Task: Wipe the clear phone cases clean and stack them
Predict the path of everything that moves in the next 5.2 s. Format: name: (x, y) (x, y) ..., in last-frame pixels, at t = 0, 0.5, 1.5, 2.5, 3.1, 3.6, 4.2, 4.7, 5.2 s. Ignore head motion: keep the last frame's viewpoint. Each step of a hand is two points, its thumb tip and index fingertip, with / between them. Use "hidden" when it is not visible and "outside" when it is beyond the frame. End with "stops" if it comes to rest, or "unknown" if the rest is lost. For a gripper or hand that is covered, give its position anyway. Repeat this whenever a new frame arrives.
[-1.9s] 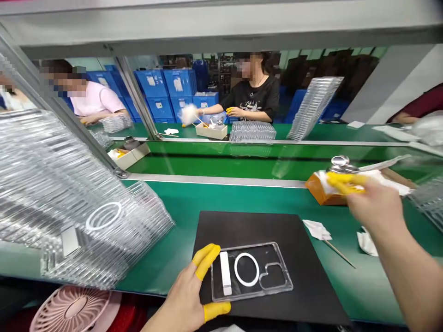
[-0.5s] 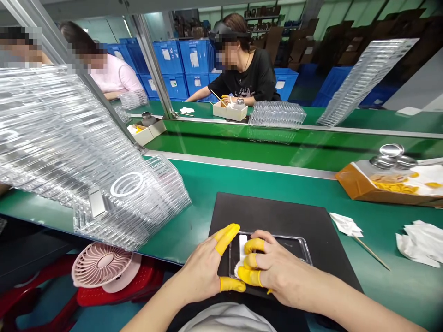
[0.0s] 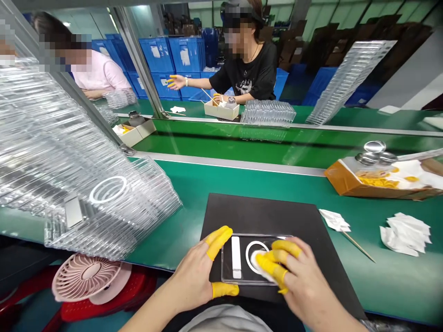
clear phone case with white ring: (259, 260) (257, 261) (264, 261) (268, 257) (250, 236) (262, 265) (262, 264) (261, 265) (266, 262)
white wiping cloth: (262, 263) (291, 255) (241, 274) (340, 246) (319, 245) (280, 255) (283, 251) (260, 256) (234, 262)
left hand: (232, 289)/(230, 228) (228, 276)/(227, 234) (236, 287)/(232, 232) (236, 276)/(240, 244) (233, 274)/(221, 219) (231, 239)/(239, 233) (229, 240)/(231, 249) (231, 274)/(228, 242) (226, 280)/(227, 241)
right hand: (282, 263)/(266, 263) (300, 262)/(291, 262) (249, 273)/(246, 286) (360, 243)/(346, 232) (328, 245)/(328, 234) (284, 252)/(288, 236) (283, 250)/(291, 236) unknown

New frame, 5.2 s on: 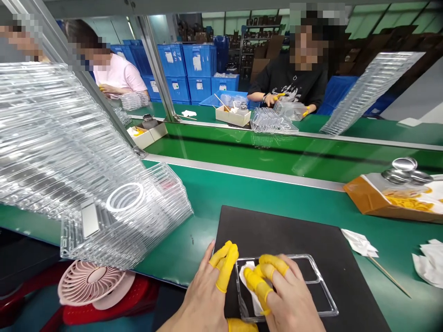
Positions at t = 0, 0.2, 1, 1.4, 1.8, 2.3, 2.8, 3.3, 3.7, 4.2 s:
clear phone case with white ring: (285, 286) (286, 288) (286, 291) (290, 288) (288, 287) (287, 273) outside outside outside outside
white wiping cloth: (251, 284) (250, 290) (265, 273) (274, 307) (254, 306) (321, 276) (335, 274) (282, 321) outside outside
left hand: (239, 301)/(242, 259) (242, 305)/(241, 257) (258, 323)/(248, 251) outside/(249, 247) (266, 330)/(252, 247) (269, 304)/(259, 235) outside/(243, 325) outside/(244, 309) outside/(243, 296) outside/(244, 302)
right hand: (263, 281)/(247, 282) (262, 287)/(246, 287) (287, 284)/(270, 281) (295, 310)/(277, 298) (272, 314)/(255, 309) (337, 284)/(327, 280) (346, 265)/(335, 254) outside/(290, 331) outside outside

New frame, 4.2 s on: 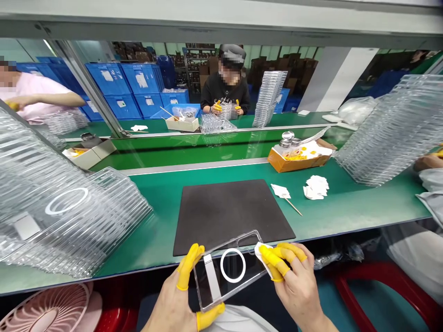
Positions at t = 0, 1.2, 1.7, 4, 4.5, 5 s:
clear phone case with white ring: (231, 268) (225, 265) (226, 265) (242, 286) (256, 292) (255, 295)
white wiping cloth: (261, 253) (266, 249) (264, 247) (310, 261) hidden hidden
left hand: (212, 297)/(196, 249) (212, 291)/(192, 245) (212, 289)/(190, 241) outside/(194, 262) outside/(217, 267) outside/(215, 270)
right hand: (276, 260)/(266, 257) (277, 265)/(266, 257) (280, 254)/(274, 247) (317, 252)/(315, 243) unknown

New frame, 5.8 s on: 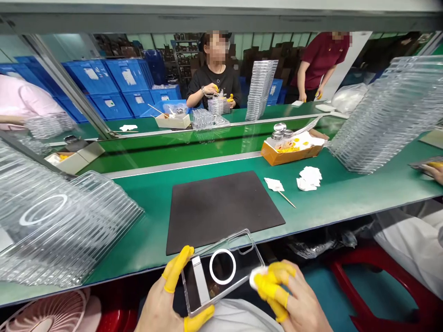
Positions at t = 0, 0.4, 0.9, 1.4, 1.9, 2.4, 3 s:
clear phone case with white ring: (223, 270) (222, 266) (201, 250) (36, 208) (56, 213) (68, 212) (68, 212)
white wiping cloth: (258, 278) (230, 273) hidden hidden hidden hidden hidden
left hand: (204, 297)/(187, 252) (206, 300)/(182, 244) (159, 285)/(139, 252) (1, 251)/outside (42, 254)/outside outside outside
right hand: (270, 293)/(258, 285) (244, 281)/(229, 277) unknown

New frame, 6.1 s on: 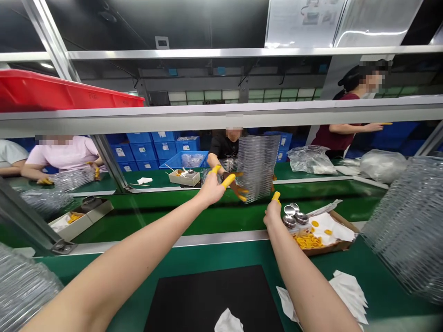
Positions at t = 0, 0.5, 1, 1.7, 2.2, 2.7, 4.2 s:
tall stack of clear phone cases: (256, 168) (233, 180) (230, 181) (228, 186) (216, 192) (217, 194) (212, 196)
left hand: (232, 176)/(226, 168) (234, 158)/(223, 159) (215, 168)/(211, 168) (213, 197)/(216, 199) (202, 202)/(206, 205) (202, 204)/(204, 207) (176, 291)/(188, 278)
right hand: (263, 194)/(264, 195) (249, 200)/(250, 201) (249, 196)/(246, 199) (250, 195)/(239, 201) (237, 201)/(232, 205) (237, 201)/(235, 203) (354, 326)/(339, 315)

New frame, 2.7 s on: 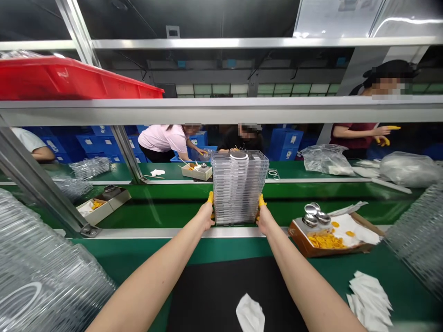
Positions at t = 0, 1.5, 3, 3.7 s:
small crumpled white tissue: (306, 294) (306, 294) (174, 250) (172, 256)
left hand: (219, 197)/(220, 200) (199, 277)/(208, 265) (170, 249)/(173, 239) (234, 189)/(231, 161)
right hand: (253, 196)/(251, 198) (379, 324)/(361, 312) (356, 300)/(349, 294) (306, 272)/(301, 263)

